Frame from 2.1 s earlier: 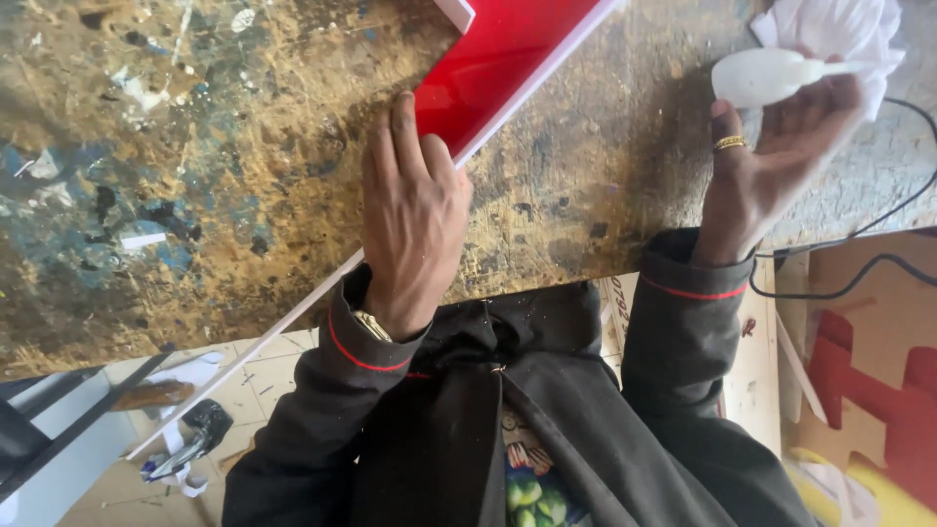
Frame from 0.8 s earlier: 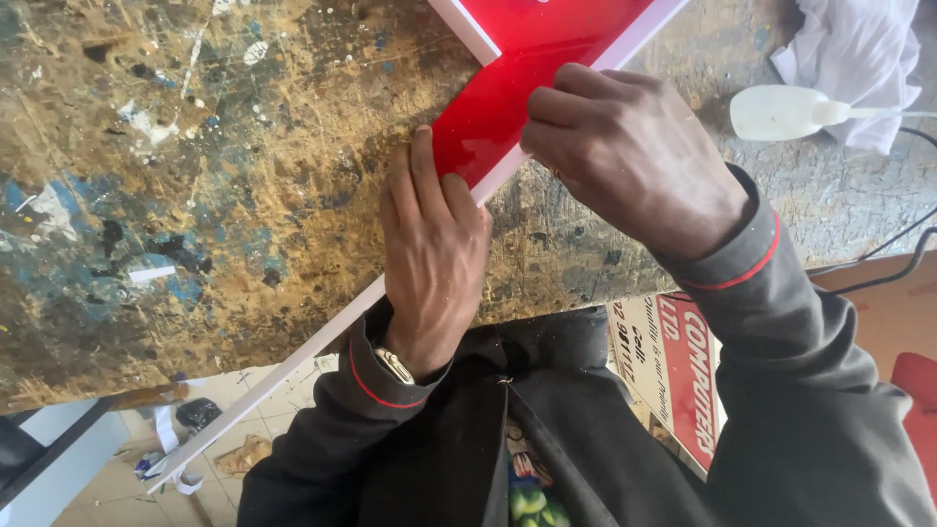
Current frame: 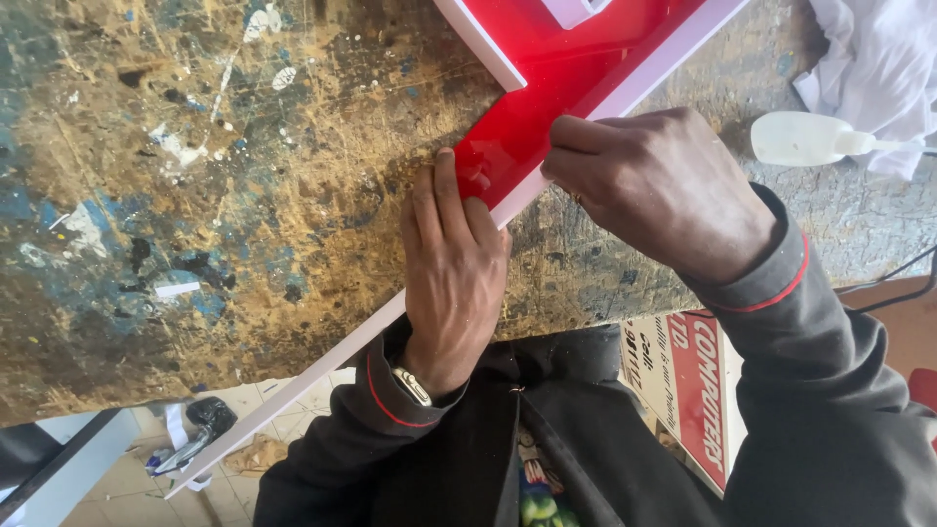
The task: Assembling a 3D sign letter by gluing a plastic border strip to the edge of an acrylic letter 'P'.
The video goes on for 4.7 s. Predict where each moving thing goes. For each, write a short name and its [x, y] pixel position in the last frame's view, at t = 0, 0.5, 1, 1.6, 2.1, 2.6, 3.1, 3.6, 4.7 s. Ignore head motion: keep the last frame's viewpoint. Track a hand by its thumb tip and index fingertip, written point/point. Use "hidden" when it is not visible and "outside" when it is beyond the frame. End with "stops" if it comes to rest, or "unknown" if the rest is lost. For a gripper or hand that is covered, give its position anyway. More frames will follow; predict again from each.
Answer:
small white glue bottle: [805, 139] [805, 139] [805, 139] [805, 139] [805, 139] [805, 139] [805, 139] [801, 141] [514, 134]
white plastic border strip: [395, 306] [396, 311] [396, 305] [386, 318] [387, 320] [390, 321] [386, 324] [382, 326] [387, 316]
left hand: [489, 211]/[466, 207] [486, 205]/[465, 195] [478, 201]/[469, 207] [484, 221]/[464, 207] [481, 225]/[461, 203] [475, 232]/[454, 219] [474, 223]/[449, 222] [475, 231]/[443, 216] [466, 228]/[445, 204]
right hand: [559, 148]/[582, 174] [567, 150]/[555, 172] [543, 188]/[566, 222] [544, 184]/[565, 216] [549, 180]/[570, 216] [548, 178]/[572, 220] [552, 203]/[540, 178] [751, 135]/[884, 106] [459, 144]/[473, 120]

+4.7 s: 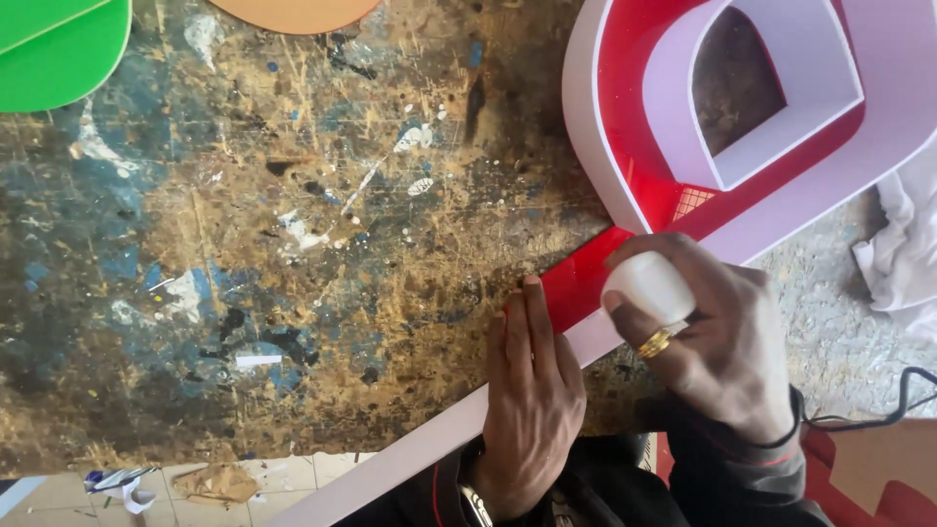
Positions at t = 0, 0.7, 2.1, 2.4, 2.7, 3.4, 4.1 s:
small white glue bottle: [649, 290] [615, 305] [869, 323] stops
white plastic border strip: [471, 416] [474, 412] [471, 434] [487, 435] [492, 437] [509, 452] [502, 446]
left hand: [556, 339]/[540, 314] [572, 335]/[552, 310] [563, 337]/[554, 341] [571, 335]/[561, 331] [572, 339]/[560, 338] [575, 344]/[562, 335] [580, 340]/[567, 333]
right hand: [615, 304]/[614, 272] [591, 326]/[578, 291] [845, 314]/[894, 305] [842, 323]/[913, 306] [865, 431]/outside [669, 345]/[655, 357] [681, 310]/[702, 340]

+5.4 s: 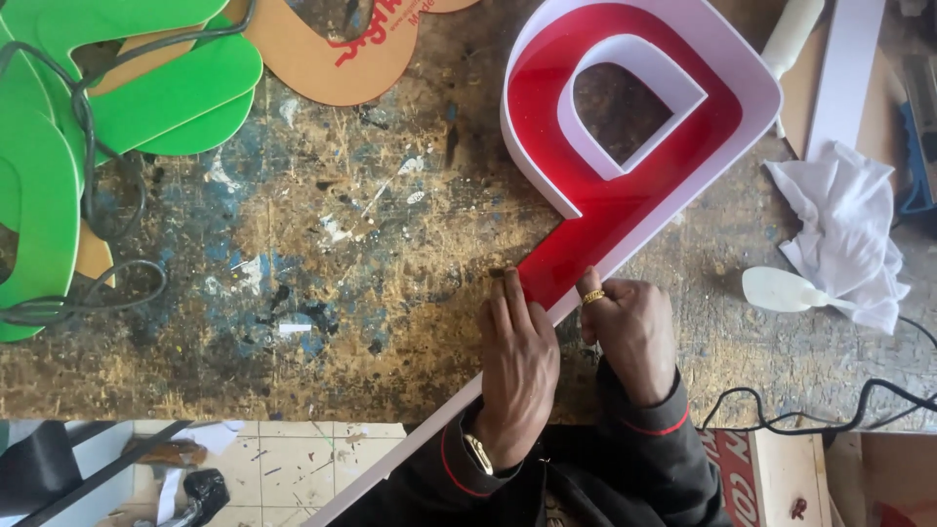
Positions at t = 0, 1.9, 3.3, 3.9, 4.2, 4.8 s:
white plastic border strip: [471, 391] [471, 374] [484, 398] [483, 394] [489, 392] [497, 392]
left hand: [535, 314]/[526, 305] outside [468, 268]/[470, 250] [521, 263]/[521, 254] [536, 257]/[536, 245] [548, 249]/[538, 240]
right hand: [585, 273]/[584, 334] [587, 264]/[586, 318] [589, 276]/[590, 300] [591, 277]/[597, 296] [589, 275]/[594, 294] [596, 272]/[599, 283]

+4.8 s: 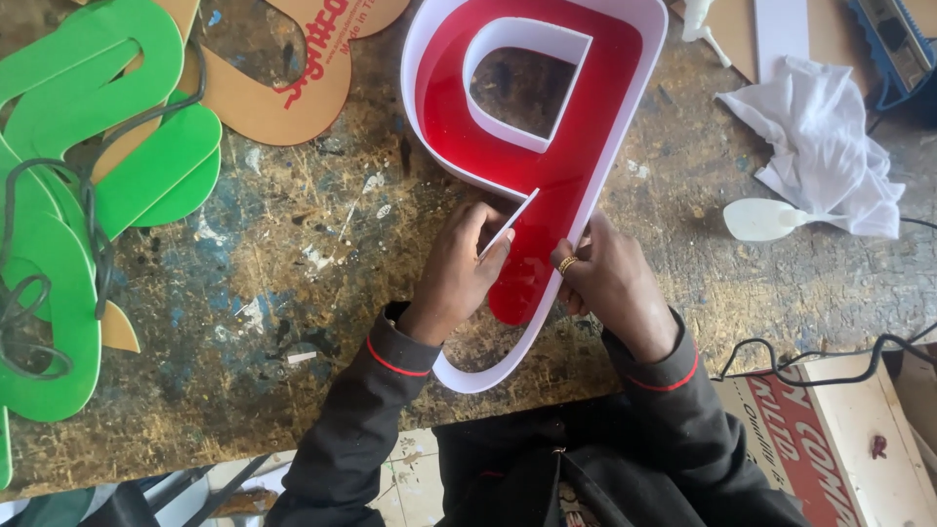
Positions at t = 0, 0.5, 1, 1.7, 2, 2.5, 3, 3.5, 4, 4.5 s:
red acrylic letter P: [559, 170] [555, 161] [548, 154] [547, 151] [548, 151] [552, 156] [542, 158] [540, 158] [541, 153] [543, 149]
white plastic border strip: [489, 379] [525, 383] [539, 379] [538, 371] [532, 367] [541, 376] [546, 367] [547, 359] [550, 345] [554, 333]
left hand: [510, 232]/[502, 225] [524, 226]/[516, 221] [528, 218]/[520, 216] [533, 212]/[520, 205] [517, 261]/[508, 242] [529, 391]/[483, 326] [528, 383]/[490, 328] [517, 362]/[490, 307] [515, 338]/[499, 286] [511, 319]/[519, 286]
right hand: [560, 244]/[569, 253] [560, 229]/[575, 234] [569, 220]/[596, 188] [576, 227]/[543, 194] [581, 224]/[547, 193] [602, 231]/[549, 184] [594, 229]/[558, 161] [587, 224]/[548, 175] [584, 220]/[593, 141] [585, 219]/[590, 141]

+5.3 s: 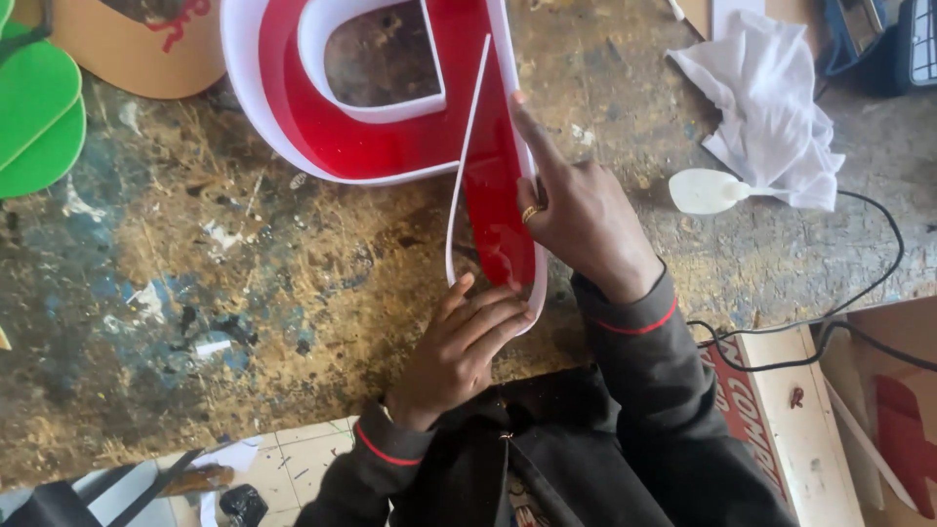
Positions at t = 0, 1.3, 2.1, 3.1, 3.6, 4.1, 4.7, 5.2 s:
red acrylic letter P: [466, 129] [469, 120] [463, 123] [463, 118] [458, 111] [467, 114] [465, 122] [469, 122]
white plastic border strip: [527, 325] [537, 308] [525, 308] [537, 297] [530, 289] stops
left hand: [499, 330]/[525, 309] [510, 311]/[530, 288] [494, 307]/[522, 289] [502, 294]/[529, 282] [495, 286]/[518, 264] [500, 285]/[519, 273] [491, 284]/[517, 272] [497, 278]/[517, 271]
right hand: [531, 182]/[518, 99] [529, 226]/[531, 143] [532, 227]/[522, 161] [532, 221]/[522, 144] [531, 217]/[524, 141] [535, 218]/[519, 151] [533, 220]/[521, 145] [536, 220]/[527, 145]

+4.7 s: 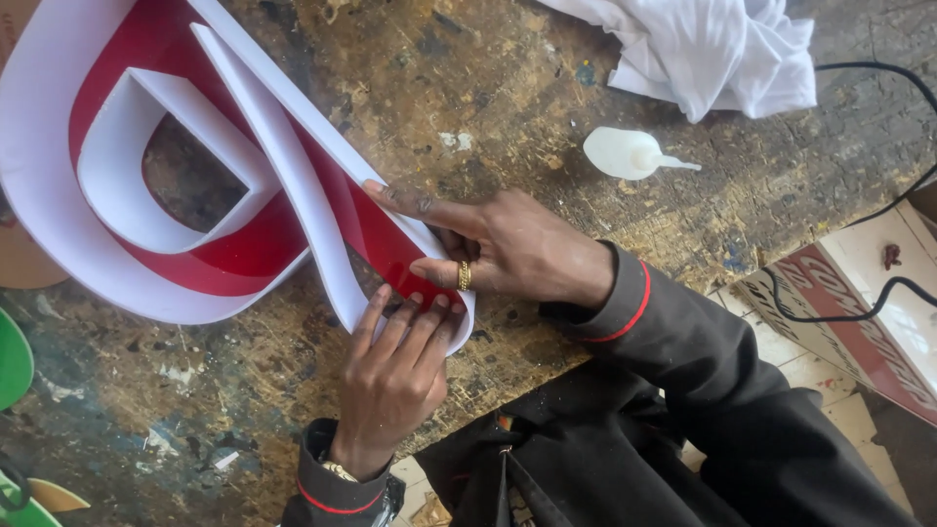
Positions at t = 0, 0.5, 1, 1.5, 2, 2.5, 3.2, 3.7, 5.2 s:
small white glue bottle: [624, 152] [624, 152] [624, 152] [624, 152] [626, 149] [582, 238] [414, 291] [416, 287] [603, 145]
white plastic border strip: [460, 337] [461, 335] [457, 338] [454, 338] [454, 335] [479, 315] [467, 331] [470, 330] [458, 321]
left hand: [429, 332]/[450, 312] [431, 326]/[450, 311] [431, 334]/[446, 320] [434, 330]/[441, 327] [430, 334]/[439, 330] [443, 325]/[451, 309] [440, 315]/[446, 303] [438, 316]/[445, 305] [436, 328]/[445, 317]
right hand: [421, 276]/[382, 190] [424, 276]/[385, 192] [467, 254]/[451, 174] [652, 230]/[677, 238] [600, 163]/[661, 109] [544, 264]/[575, 191] [380, 307]/[396, 277] [399, 298]/[385, 271] [609, 219]/[650, 191]

